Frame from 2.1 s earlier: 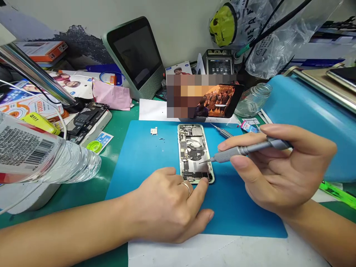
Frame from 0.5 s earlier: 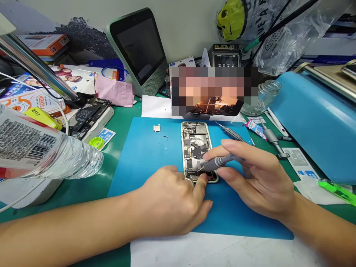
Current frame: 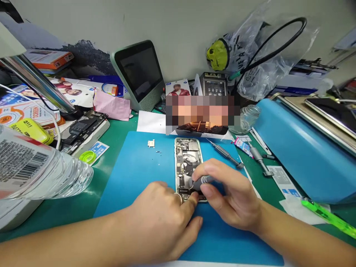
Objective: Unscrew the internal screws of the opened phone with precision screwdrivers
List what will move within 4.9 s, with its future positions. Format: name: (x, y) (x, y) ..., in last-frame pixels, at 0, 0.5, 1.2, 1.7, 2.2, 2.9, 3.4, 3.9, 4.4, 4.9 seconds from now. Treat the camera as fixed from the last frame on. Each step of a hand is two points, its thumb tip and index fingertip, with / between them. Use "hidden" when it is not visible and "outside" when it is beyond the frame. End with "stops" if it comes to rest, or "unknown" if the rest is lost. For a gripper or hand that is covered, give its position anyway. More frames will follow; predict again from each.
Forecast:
gray precision screwdriver: (204, 181) (204, 190) (206, 184) stops
left hand: (199, 217)/(190, 214) (198, 214)/(190, 214) (199, 210)/(189, 211) stops
right hand: (206, 186)/(203, 168) (217, 200)/(208, 188) (212, 190)/(209, 174) (208, 188)/(210, 176) (212, 189)/(209, 180) (213, 191)/(208, 181) (215, 191)/(209, 179) (213, 190)/(209, 178) (209, 192)/(206, 181) (208, 189)/(206, 179)

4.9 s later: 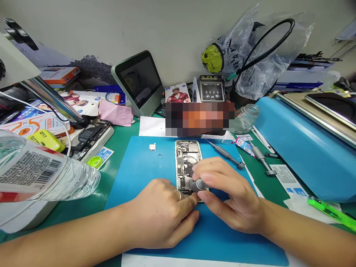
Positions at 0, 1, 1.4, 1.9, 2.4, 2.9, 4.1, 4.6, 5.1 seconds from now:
right hand: (204, 190)/(197, 179) (206, 191)/(200, 181) (207, 193)/(199, 186) (209, 191)/(198, 183) (211, 189)/(200, 185) (210, 188)/(198, 184) (209, 190)/(199, 183) (204, 187)/(202, 175) (207, 189)/(201, 180)

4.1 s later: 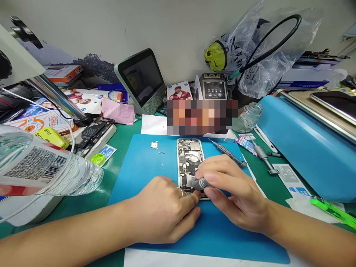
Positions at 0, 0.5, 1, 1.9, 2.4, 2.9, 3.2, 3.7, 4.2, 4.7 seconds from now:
left hand: (198, 208)/(189, 210) (199, 209)/(193, 208) (199, 208)/(193, 207) (199, 208)/(194, 207) (199, 210)/(193, 207) (200, 213)/(197, 205) (200, 209)/(192, 210) stops
right hand: (211, 188)/(202, 180) (207, 185)/(206, 172) (209, 187)/(204, 177) (207, 185)/(206, 173) (211, 185)/(204, 178) (211, 184)/(207, 173) (212, 186)/(208, 178) (213, 186)/(209, 176) (212, 187)/(210, 176) (208, 184)/(205, 173)

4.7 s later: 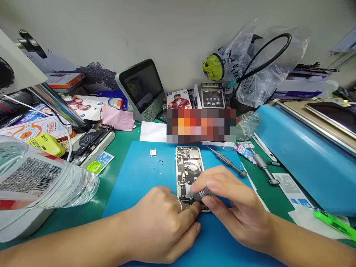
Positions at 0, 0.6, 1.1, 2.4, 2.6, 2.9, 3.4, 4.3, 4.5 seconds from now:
gray precision screwdriver: (204, 193) (216, 185) (213, 186) (215, 188) (215, 188) (215, 188) (214, 188) (214, 193) (215, 192)
left hand: (199, 224)/(192, 222) (199, 221)/(194, 217) (197, 216)/(195, 208) (198, 224)/(204, 205) (198, 223)/(203, 206) (198, 226)/(201, 211) (194, 218)/(202, 208) (189, 208)/(193, 206) (193, 209)/(190, 213)
right hand: (207, 196)/(203, 187) (214, 193)/(225, 177) (212, 194)/(220, 178) (212, 193)/(217, 178) (211, 193)/(216, 181) (211, 194)/(216, 180) (212, 194)/(216, 181) stops

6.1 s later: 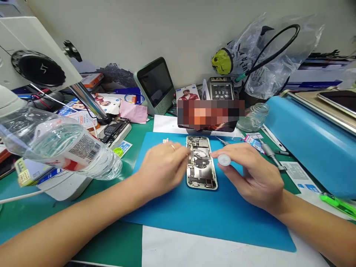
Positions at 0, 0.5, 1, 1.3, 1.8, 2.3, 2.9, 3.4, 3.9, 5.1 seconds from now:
gray precision screwdriver: (223, 159) (220, 166) (222, 162) (234, 176) (215, 183) (214, 185) stops
small silver metal cover plate: (166, 141) (166, 141) (176, 145) (194, 168) (193, 171) stops
left hand: (186, 156)/(185, 157) (166, 143)/(164, 142) (175, 147)/(174, 144) (194, 172)/(195, 166) (193, 174)/(193, 170) (193, 174)/(193, 171) (185, 169)/(191, 166) (189, 168)/(185, 169) (188, 167)/(184, 172) (189, 166)/(182, 174)
right hand: (219, 161)/(215, 156) (219, 167)/(216, 162) (220, 164)/(217, 156) (221, 168)/(216, 170) (205, 176)/(199, 178) (204, 179)/(196, 178) (203, 180)/(195, 178) stops

